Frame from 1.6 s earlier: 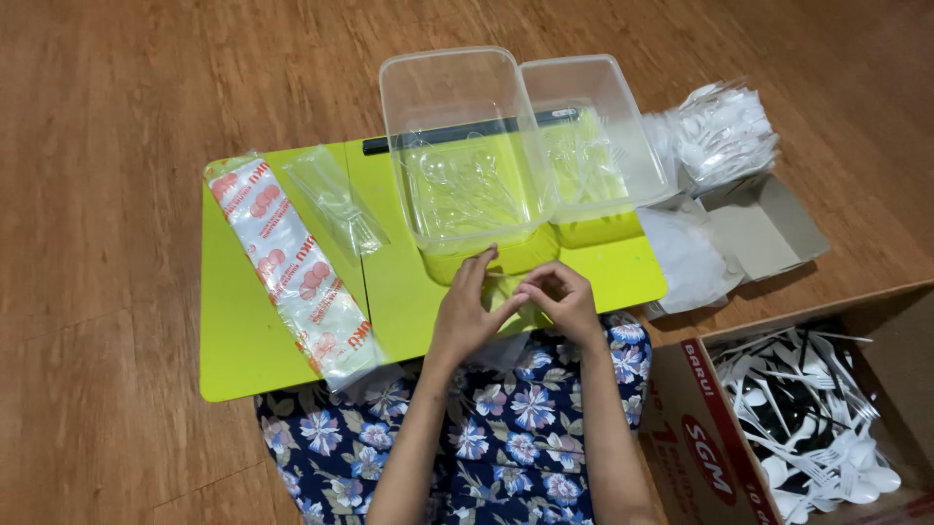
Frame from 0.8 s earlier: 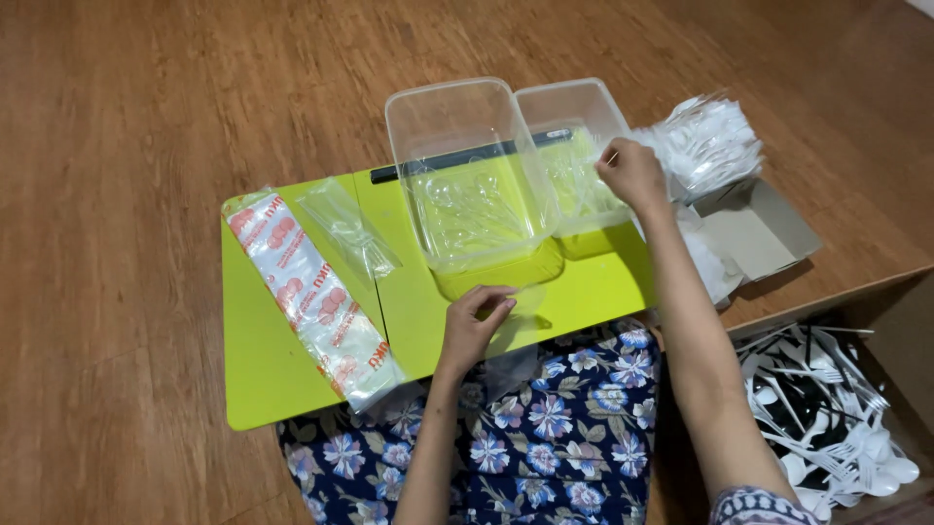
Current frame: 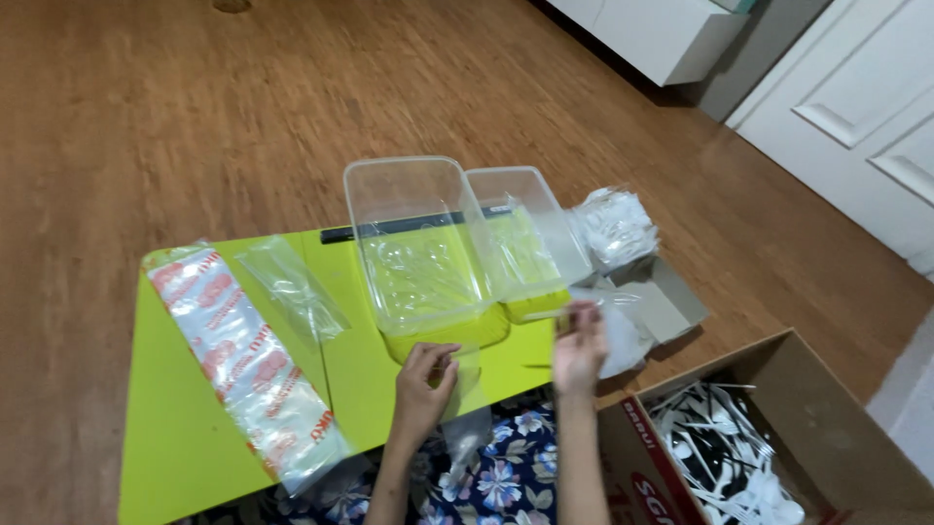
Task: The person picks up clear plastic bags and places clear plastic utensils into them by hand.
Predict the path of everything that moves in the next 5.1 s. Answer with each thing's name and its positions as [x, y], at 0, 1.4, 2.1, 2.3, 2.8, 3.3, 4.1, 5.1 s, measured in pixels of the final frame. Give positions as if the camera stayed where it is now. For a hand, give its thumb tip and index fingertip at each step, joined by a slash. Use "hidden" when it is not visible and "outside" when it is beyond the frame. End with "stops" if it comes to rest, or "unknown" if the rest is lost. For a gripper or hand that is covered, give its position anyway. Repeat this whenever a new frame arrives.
clear plastic bag: [464, 408] [464, 431] [465, 425] [464, 424] [463, 417] [446, 423] stops
clear plastic fork: [562, 311] [519, 335] [505, 342] [496, 342] [479, 375] [455, 387] [450, 398] [452, 402]
left hand: [455, 362]/[461, 346] [464, 379]/[466, 370] [469, 385]/[468, 383] [468, 382]/[468, 379] [464, 377]/[458, 351] [457, 374]/[455, 366] [455, 379]/[449, 367] [456, 383]/[451, 376]
right hand: [587, 312]/[586, 302] [528, 334]/[529, 326] [511, 345]/[511, 337] [500, 349]/[499, 342] [483, 364]/[484, 351] [444, 301]/[442, 279] [438, 294]/[438, 290] [450, 279]/[452, 276]

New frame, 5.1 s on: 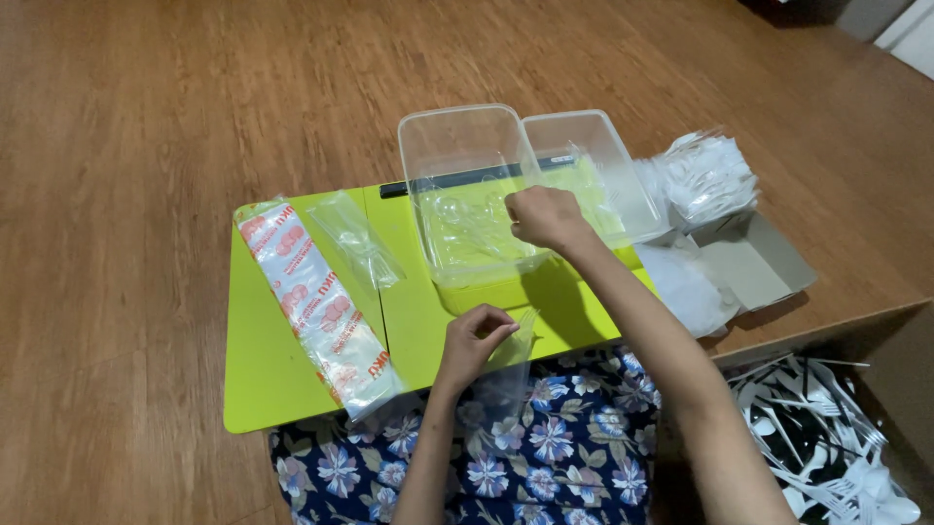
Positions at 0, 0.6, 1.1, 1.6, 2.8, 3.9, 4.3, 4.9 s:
clear plastic fork: [515, 346] [521, 351] [519, 356] [519, 359] [519, 371] stops
clear plastic spoon: [508, 222] [547, 296] [541, 307] [549, 296] [541, 305] [516, 353] [512, 373] [513, 379]
left hand: [520, 327]/[515, 320] [522, 333]/[516, 324] [525, 332]/[519, 326] [527, 333]/[517, 322] [524, 348]/[525, 317] [521, 336]/[511, 296] [519, 334]/[505, 291] [512, 327]/[501, 293]
right hand: [517, 225]/[519, 223] [540, 301]/[546, 296] [533, 307]/[534, 296] [531, 312]/[531, 304] [550, 303]/[579, 271] [534, 312]/[536, 300] [521, 325]/[521, 315] [516, 328]/[519, 316]

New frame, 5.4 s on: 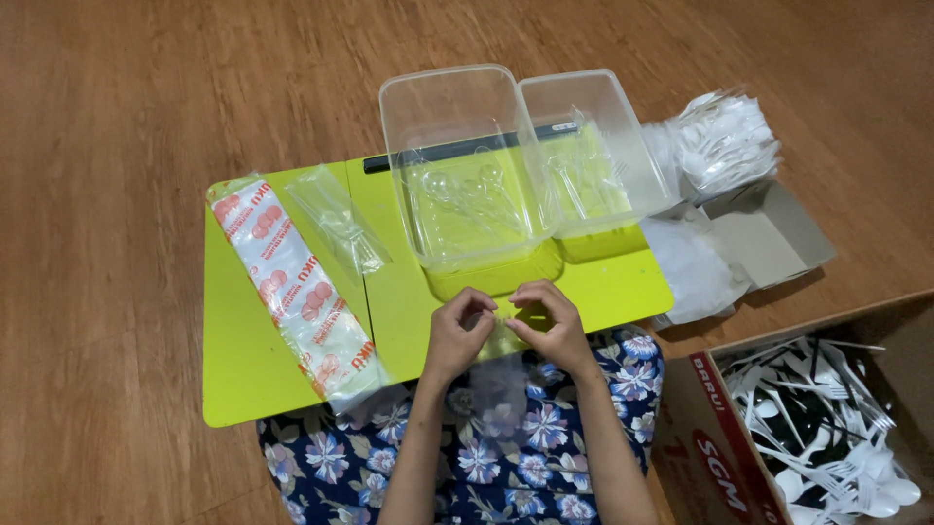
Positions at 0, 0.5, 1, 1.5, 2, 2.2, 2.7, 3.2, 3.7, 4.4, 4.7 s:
clear plastic bag: [499, 367] [507, 364] [524, 358] [512, 341] [510, 344] [508, 344] [495, 336] [484, 322] [460, 310] [399, 314] [394, 307]
clear plastic fork: [501, 366] [507, 363] [522, 353] [508, 335] [507, 340] [505, 339] [495, 332] [485, 315] [462, 299] [403, 305] [397, 299]
clear plastic spoon: [499, 369] [507, 366] [522, 358] [508, 341] [505, 346] [503, 345] [491, 339] [481, 324] [457, 313] [399, 318] [394, 311]
left hand: [492, 315]/[497, 307] [492, 318]/[492, 297] [509, 319]/[504, 306] [473, 299]/[472, 298] [462, 294]/[461, 284] [455, 298]/[456, 276] [471, 298]/[456, 262] [457, 284]/[442, 251] [423, 263]/[398, 233] [363, 285]/[342, 241] [343, 283]/[319, 247]
right hand: [505, 319]/[510, 298] [496, 331]/[494, 289] [501, 328]/[499, 280] [493, 337]/[496, 276] [497, 341]/[493, 276] [497, 351]/[487, 280] [489, 367]/[482, 272] [491, 365]/[477, 301] [495, 361]/[487, 323] [443, 340]/[434, 320] [450, 301]/[445, 271]

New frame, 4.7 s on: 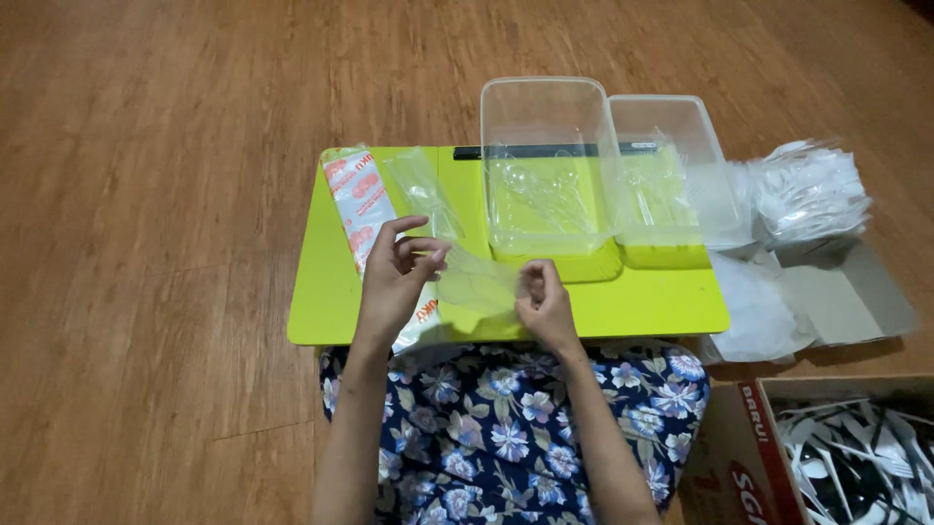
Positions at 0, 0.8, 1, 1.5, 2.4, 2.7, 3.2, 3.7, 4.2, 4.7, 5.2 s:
clear plastic bag: [479, 287] [469, 285] [466, 286] [467, 274] [454, 200] stops
clear plastic fork: [480, 281] [471, 279] [468, 280] [469, 269] [455, 201] [461, 199] hidden hidden hidden hidden hidden
clear plastic spoon: [476, 292] [468, 288] [465, 289] [466, 276] [451, 203] [457, 202] hidden hidden hidden hidden hidden
clear plastic bag: hidden hidden hidden hidden hidden hidden hidden hidden [421, 332] [550, 304] [619, 358]
left hand: [442, 255]/[426, 221] [425, 251]/[416, 212] [419, 251]/[414, 208] [430, 234]/[422, 186] [482, 243]/[487, 239] [473, 258]/[474, 243] [433, 258]/[402, 215] [463, 280]/[478, 253] [426, 389]/[432, 350] [418, 362]/[419, 341] [491, 255]/[481, 228]
right hand: [521, 297]/[522, 269] [510, 307]/[506, 286] [506, 316]/[507, 305] [510, 315]/[503, 293] [508, 312]/[501, 297] [468, 340]/[466, 328] [425, 366]/[414, 358] [424, 364]/[420, 362] [430, 366]/[427, 366] [629, 316]/[623, 320] [660, 280]/[676, 248]

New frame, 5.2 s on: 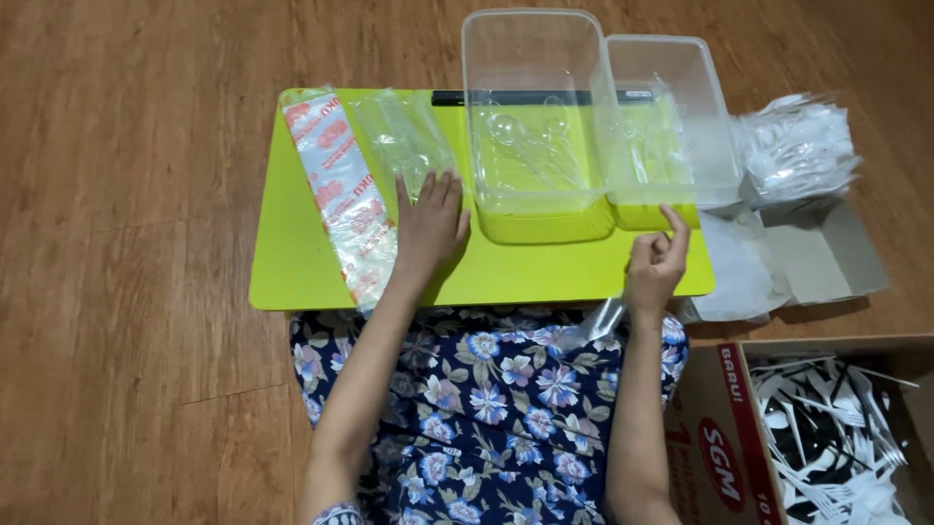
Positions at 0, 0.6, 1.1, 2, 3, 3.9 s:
clear plastic bag: [601, 321] [591, 324] [597, 315] [598, 313] [585, 356] [602, 375]
clear plastic fork: hidden hidden hidden hidden [652, 177] [727, 215]
left hand: [470, 212]/[460, 181] [473, 213]/[468, 199] [608, 283]/[618, 234] [604, 290]/[606, 280] [598, 314]/[601, 298] [593, 345]/[605, 328]
right hand: [648, 241]/[667, 207] [628, 242]/[665, 192] [608, 262]/[605, 248] [653, 147]/[661, 123] [639, 186]/[650, 167] [716, 218]/[730, 184]

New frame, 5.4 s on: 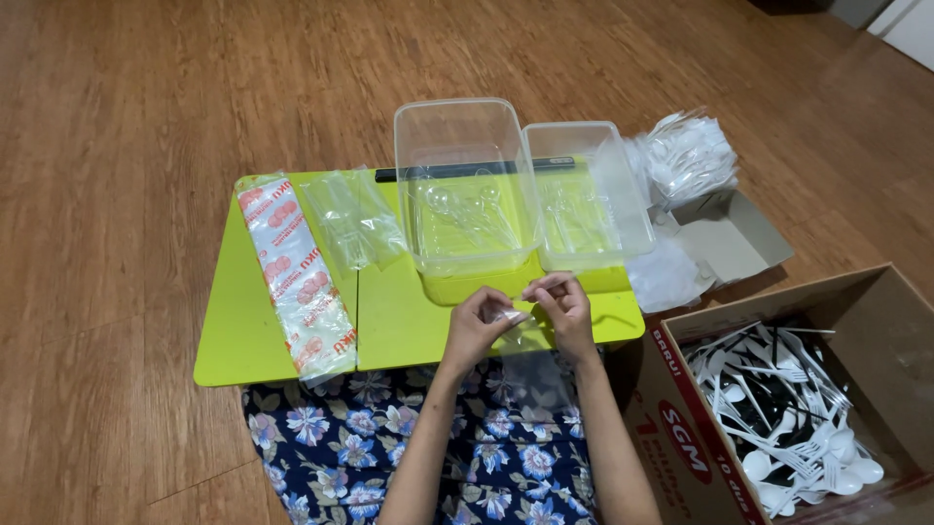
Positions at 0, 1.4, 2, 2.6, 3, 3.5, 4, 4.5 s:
clear plastic bag: [528, 362] [507, 364] [510, 361] [508, 359] [507, 359] [506, 360] [509, 358] [501, 366]
clear plastic fork: [537, 299] [537, 295] [538, 293] [541, 292] [540, 292] [546, 280] [536, 305] [518, 312]
right hand: [538, 290]/[541, 282] [538, 285]/[535, 280] [531, 287]/[529, 281] [542, 281]/[539, 274] [536, 287]/[530, 286] [534, 300]/[534, 278] [549, 292]/[539, 278] [468, 229]/[469, 210]

